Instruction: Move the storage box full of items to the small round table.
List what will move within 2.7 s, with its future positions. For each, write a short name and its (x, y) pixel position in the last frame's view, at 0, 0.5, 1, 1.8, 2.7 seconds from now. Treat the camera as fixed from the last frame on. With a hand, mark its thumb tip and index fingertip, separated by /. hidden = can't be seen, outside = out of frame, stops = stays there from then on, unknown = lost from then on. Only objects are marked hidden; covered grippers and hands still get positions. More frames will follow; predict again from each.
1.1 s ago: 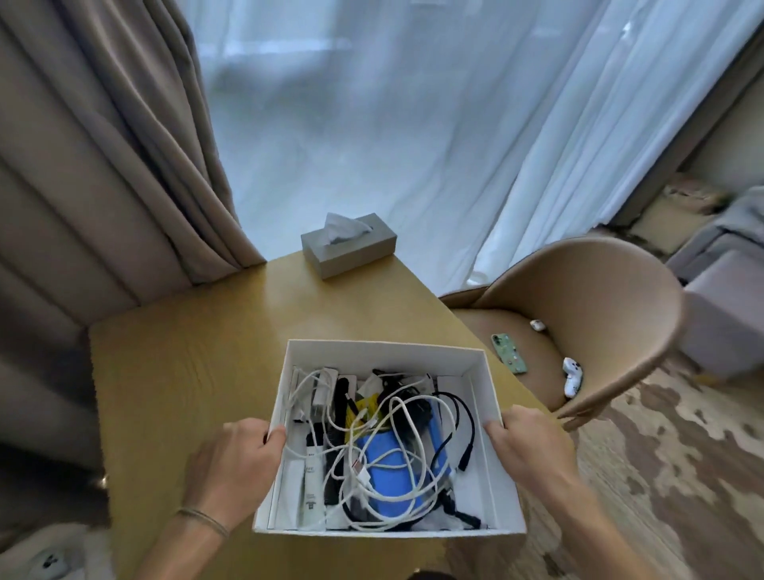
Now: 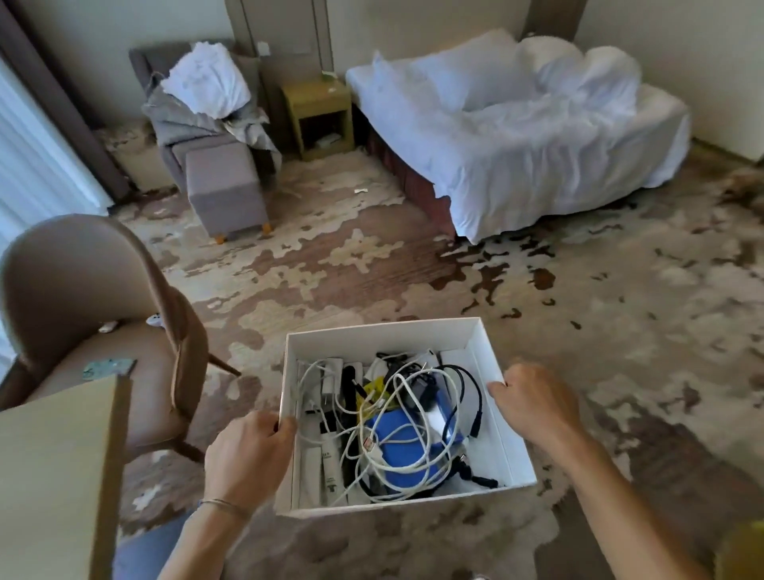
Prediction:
white storage box of cables: (398, 419) (672, 436) outside outside outside
left hand: (288, 416)/(274, 458) (550, 383)/(543, 407) outside/(739, 411) outside outside
right hand: (496, 380)/(517, 402) outside outside outside outside

